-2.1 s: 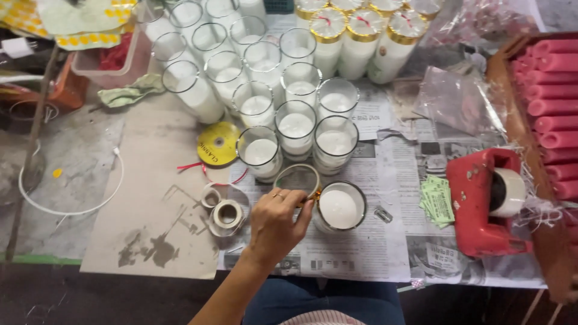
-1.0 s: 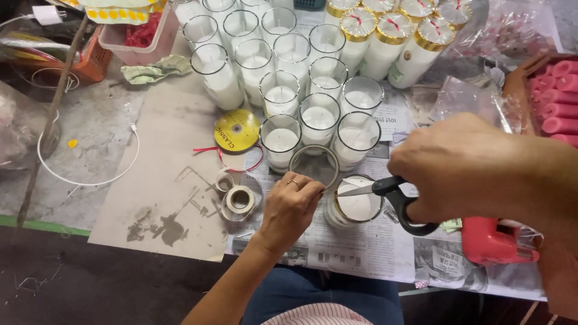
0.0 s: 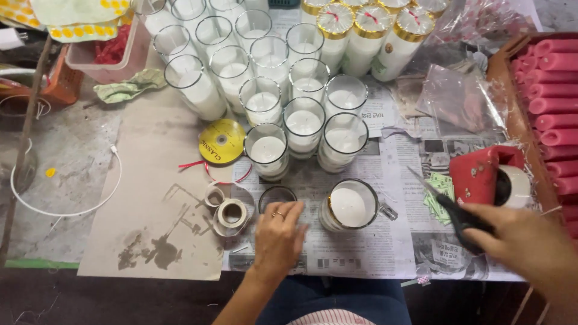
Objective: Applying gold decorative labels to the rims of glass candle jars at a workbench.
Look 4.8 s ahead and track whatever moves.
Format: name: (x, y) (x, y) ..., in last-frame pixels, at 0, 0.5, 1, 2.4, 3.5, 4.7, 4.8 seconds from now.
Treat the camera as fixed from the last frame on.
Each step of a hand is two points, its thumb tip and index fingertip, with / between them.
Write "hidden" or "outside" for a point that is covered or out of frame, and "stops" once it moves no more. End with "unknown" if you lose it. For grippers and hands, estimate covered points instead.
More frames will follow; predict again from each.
glass jar with white candle: (350, 206) (358, 197) (362, 187) (360, 182) stops
black-handled scissors: (452, 209) (419, 198) (424, 203) stops
strip of clear tape: hidden hidden hidden hidden (477, 264) (366, 220) (365, 221)
left hand: (309, 227)/(305, 205) (375, 221)/(340, 174) (366, 211)/(341, 170) (328, 202)/(322, 184) (317, 214)/(315, 202) (358, 219)/(358, 220) (357, 219)/(357, 220)
right hand: (466, 232)/(462, 208) (419, 221)/(426, 202) (354, 223)/(384, 187) outside/(573, 224) (481, 260)/(478, 258) (408, 222)/(372, 211) (389, 227)/(366, 214)

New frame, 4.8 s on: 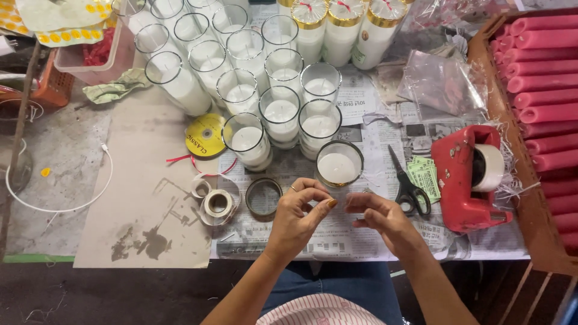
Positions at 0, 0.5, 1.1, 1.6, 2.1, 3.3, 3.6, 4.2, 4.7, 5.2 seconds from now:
glass jar with white candle: (340, 166) (340, 166) (340, 166) (340, 166) (338, 161) (355, 164) (355, 164) (355, 164) (352, 165) (350, 168)
strip of clear tape: (343, 203) (336, 189) (338, 184) (338, 175) (337, 179) hidden hidden hidden hidden hidden
strip of clear tape: hidden hidden hidden hidden hidden hidden hidden (464, 241) (404, 212) (357, 207)
left hand: (332, 201)/(333, 202) (323, 188)/(320, 186) (323, 181)/(320, 179) (315, 171)/(312, 170) (325, 183)/(332, 178) (369, 192)/(357, 178) (362, 193)/(356, 186) (334, 188)/(324, 189) (367, 190)/(334, 143) (347, 211)/(338, 203)
right hand: (368, 209)/(349, 198) (353, 193)/(354, 192) (352, 187)/(356, 185) (363, 180)/(364, 176) (342, 188)/(339, 184) (506, 200)/(501, 204) (500, 198)/(496, 203) (470, 239)/(471, 239) (418, 214)/(403, 218) (366, 200)/(361, 211)

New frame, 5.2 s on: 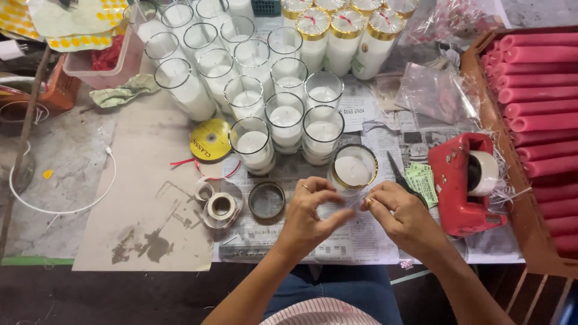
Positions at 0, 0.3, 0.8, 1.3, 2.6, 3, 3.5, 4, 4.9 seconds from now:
strip of clear tape: (359, 208) (362, 205) (352, 201) (350, 191) (351, 182) hidden hidden hidden hidden
strip of clear tape: hidden hidden hidden hidden hidden hidden hidden (477, 242) (358, 203)
left hand: (350, 211)/(341, 203) (345, 208)/(341, 210) (339, 200)/(334, 198) (336, 186)/(331, 185) (342, 175)/(346, 183) (345, 179)/(362, 178) (353, 195)/(356, 184) (321, 189)/(320, 173) (333, 202)/(330, 191)
right hand: (368, 200)/(363, 211) (405, 202)/(379, 193) (364, 201)/(364, 200) (364, 194)/(368, 193) (353, 186)/(356, 187) (440, 191)/(437, 174) (495, 207)/(493, 214) (478, 241)/(478, 240) (369, 203)/(364, 210)

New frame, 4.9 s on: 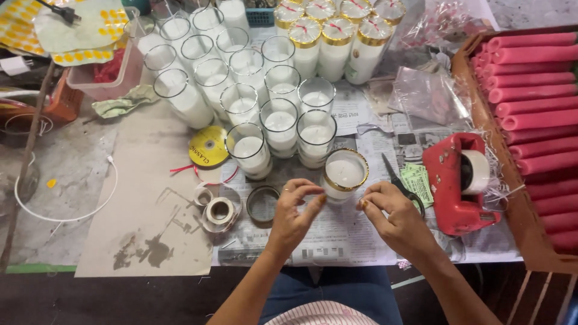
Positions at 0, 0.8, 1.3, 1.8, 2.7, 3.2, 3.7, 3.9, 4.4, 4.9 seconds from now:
strip of clear tape: (352, 203) (345, 208) (349, 194) (347, 189) (346, 190) (347, 183) hidden hidden hidden hidden
strip of clear tape: hidden hidden hidden hidden hidden hidden hidden hidden (486, 214) (453, 245)
left hand: (327, 203)/(325, 192) (337, 208)/(335, 209) (335, 193)/(331, 193) (333, 187)/(329, 187) (334, 193)/(333, 188) (343, 183)/(337, 187) (332, 195)/(331, 182) (329, 197)/(328, 189) (314, 195)/(313, 193) (326, 198)/(320, 170)
right hand: (363, 203)/(358, 211) (367, 211)/(351, 199) (362, 195)/(363, 193) (361, 192)/(363, 190) (360, 198)/(359, 194) (347, 189)/(350, 188) (512, 205)/(508, 200) (493, 208)/(488, 213) (499, 235)/(496, 239) (460, 246)/(458, 244)

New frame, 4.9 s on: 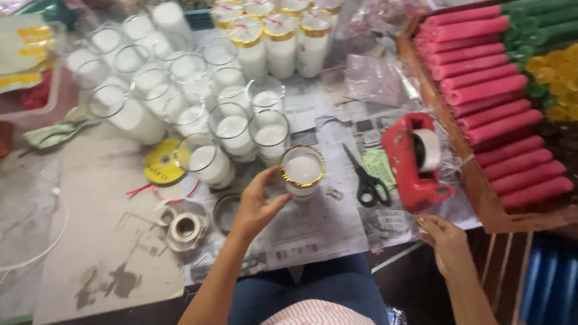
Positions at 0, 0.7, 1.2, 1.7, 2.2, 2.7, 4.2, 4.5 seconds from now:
strip of clear tape: (418, 221) (343, 208) (309, 207) (314, 204) (303, 209) (298, 194) (296, 187) (298, 184)
left hand: (288, 197)/(278, 170) (311, 199)/(282, 151) (279, 207)/(276, 198) (297, 215)/(292, 218) (287, 211)/(285, 213) (285, 195)/(279, 195) (287, 192)/(292, 187) (294, 182)/(290, 189)
right hand: (423, 222)/(422, 219) (355, 209)/(346, 216) (319, 198)/(312, 211) (346, 187)/(329, 189) (316, 212)/(314, 207) (309, 195)/(313, 193) (302, 191)/(297, 187) (302, 189)/(303, 190)

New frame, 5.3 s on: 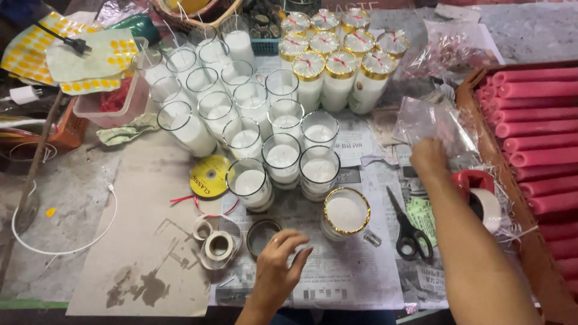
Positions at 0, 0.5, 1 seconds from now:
clear plastic wrapping sheet: (433, 125) (435, 120) (460, 82)
left hand: (309, 248)/(307, 240) (288, 260)/(288, 254) (287, 257)/(289, 255)
right hand: (421, 152)/(421, 152) (423, 146)/(418, 144) (504, 64)/(500, 66)

